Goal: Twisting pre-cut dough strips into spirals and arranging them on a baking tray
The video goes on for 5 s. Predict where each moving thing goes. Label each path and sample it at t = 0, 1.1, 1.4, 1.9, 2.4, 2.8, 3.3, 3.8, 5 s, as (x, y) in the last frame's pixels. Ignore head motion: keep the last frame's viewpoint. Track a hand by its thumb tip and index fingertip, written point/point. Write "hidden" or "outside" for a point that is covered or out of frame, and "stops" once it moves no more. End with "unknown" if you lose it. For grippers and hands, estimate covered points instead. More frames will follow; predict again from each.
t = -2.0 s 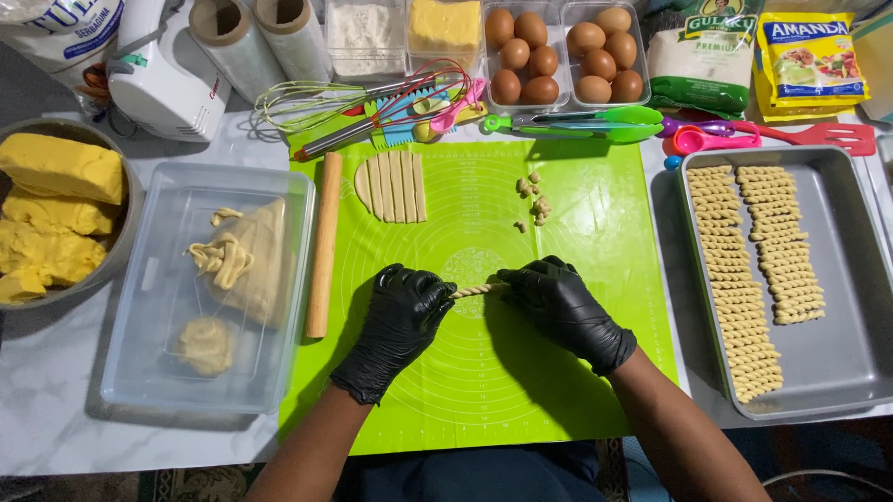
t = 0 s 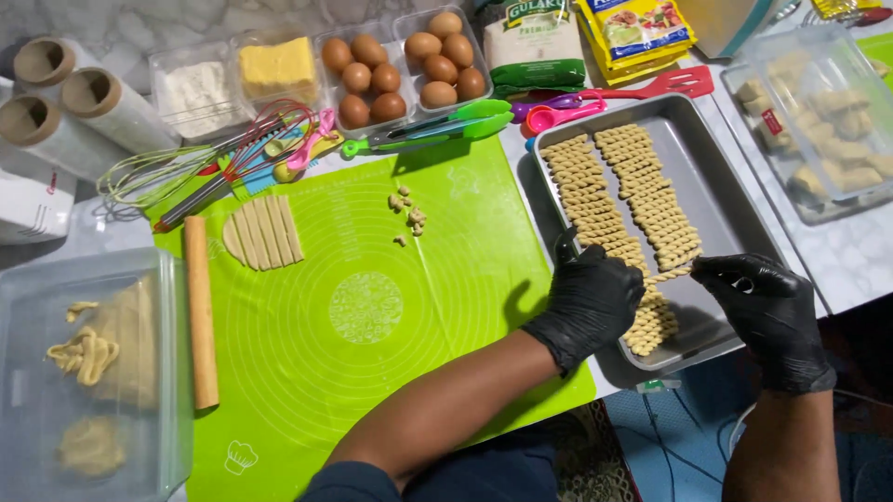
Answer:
twisted dough spiral: (671, 275) (694, 264) (686, 273) stops
dough strip: (292, 227) (292, 227) (292, 227) (292, 227) (305, 232) (298, 231) (331, 307) (386, 331) (377, 334)
left hand: (640, 295)/(631, 303) (637, 275)/(646, 285) (465, 274)/(468, 264) (320, 305)/(312, 296) (308, 304)/(297, 293) (312, 304)/(292, 290) (345, 316)/(336, 305) (370, 348)/(370, 337) (397, 393)/(353, 333)
right hand: (695, 280)/(697, 265) (741, 270)/(737, 246) (744, 272)/(735, 248) (422, 246)/(415, 239) (292, 203)/(292, 199) (292, 212)/(294, 204) (346, 298)/(333, 289) (424, 328)/(411, 313) (410, 368)/(406, 308)

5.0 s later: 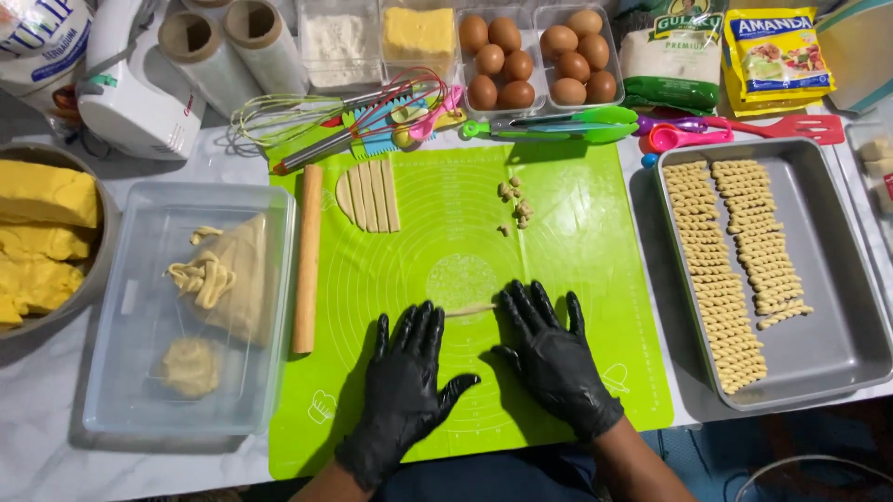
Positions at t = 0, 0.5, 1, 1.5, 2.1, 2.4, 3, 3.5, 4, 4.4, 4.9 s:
left hand: (478, 371)/(443, 304) (486, 388)/(462, 315) (468, 353)/(447, 291) (482, 394)/(461, 321) (513, 383)/(483, 308) (506, 376)/(476, 299) (483, 352)/(446, 284) (462, 388)/(420, 319) (438, 347)/(398, 289) (471, 371)/(435, 303) (450, 362)/(414, 300)
right hand: (491, 349)/(500, 290) (479, 365)/(478, 313) (482, 342)/(485, 288) (465, 375)/(467, 317) (486, 361)/(488, 304) (493, 348)/(491, 292) (503, 350)/(510, 292) stops

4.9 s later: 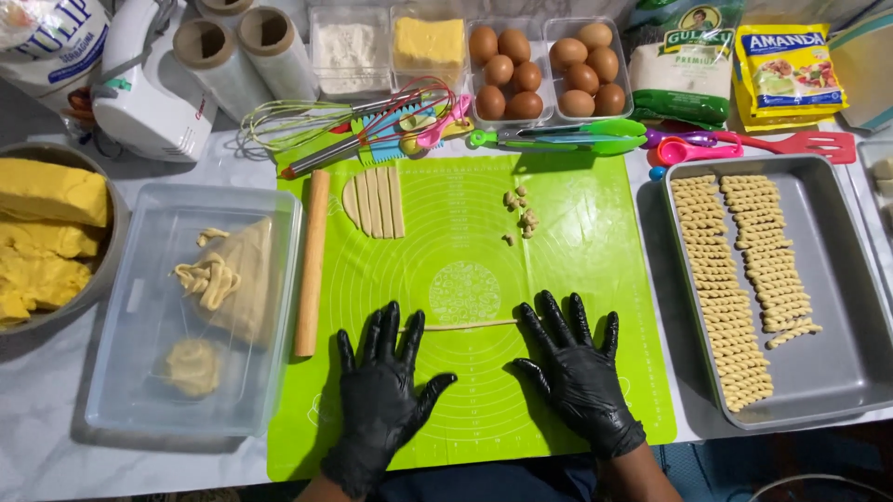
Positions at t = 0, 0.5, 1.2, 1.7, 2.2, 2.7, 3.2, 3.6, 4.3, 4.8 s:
dough strip: (470, 325) (476, 318) (473, 319) (467, 316) (464, 312) (463, 317) (465, 308) (476, 301) (476, 293) (475, 289)
left hand: (455, 371)/(421, 307) (470, 363)/(426, 293) (455, 363)/(422, 297) (442, 342)/(403, 279) (406, 372)/(405, 321) (401, 351)/(397, 309) (391, 340)/(407, 306) (410, 359)/(420, 318) (393, 349)/(417, 301) (392, 310)/(416, 277)
right hand: (512, 365)/(520, 306) (514, 360)/(522, 301) (516, 363)/(525, 305) (517, 363)/(531, 302) (512, 330)/(514, 278) (515, 363)/(519, 307) (552, 310)/(525, 285) (540, 329)/(535, 285) (537, 321)/(537, 277) (550, 329)/(540, 294)

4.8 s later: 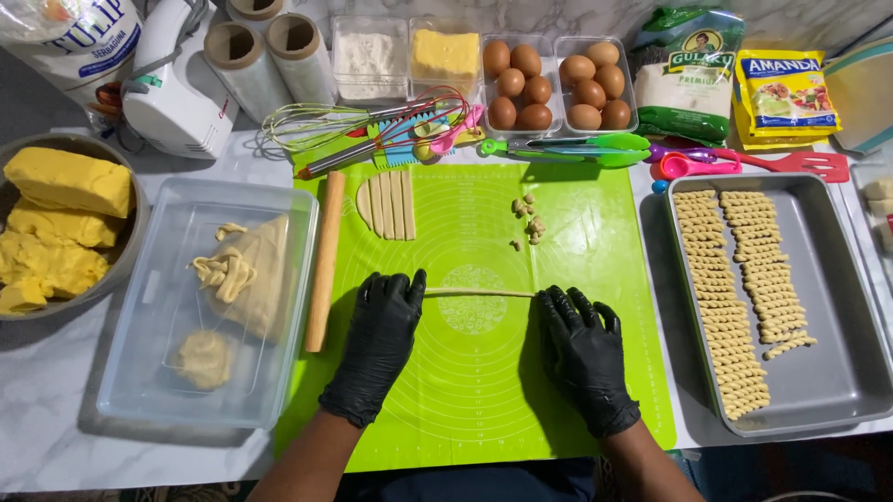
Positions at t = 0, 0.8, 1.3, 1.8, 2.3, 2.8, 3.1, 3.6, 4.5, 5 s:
dough strip: (479, 291) (484, 291) (478, 295) (491, 315) (501, 324) (506, 323) (519, 307) (500, 311) (478, 299) (478, 297)
left hand: (396, 311)/(421, 278) (402, 334)/(429, 299) (405, 321)/(409, 307) (459, 317)/(461, 296) (482, 306)/(493, 255) (509, 325)/(499, 302) (483, 323)/(488, 309) (479, 315)/(475, 314) (455, 289)/(442, 290) (450, 303)/(445, 303)
right hand: (550, 333)/(542, 298) (541, 312)/(540, 272) (553, 290)/(547, 283) (533, 318)/(519, 303) (524, 317)/(506, 307) (523, 309)/(528, 298) (546, 299)/(547, 287) (532, 310)/(525, 299) (501, 300)/(503, 294) (512, 302)/(509, 296)

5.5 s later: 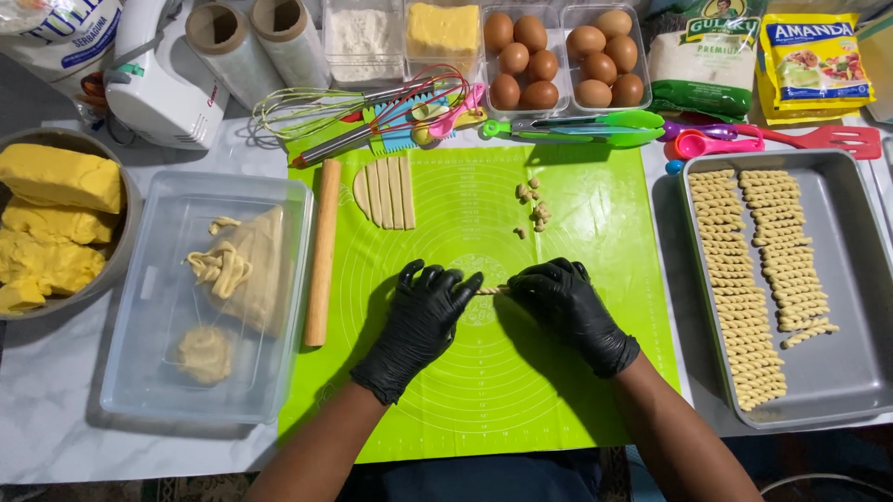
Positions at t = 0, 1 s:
teal plastic dough scraper: (580, 127) (536, 281)
left hand: (456, 307)/(478, 284) (475, 308)/(502, 294)
right hand: (510, 295)/(510, 289) (542, 285)/(546, 271)

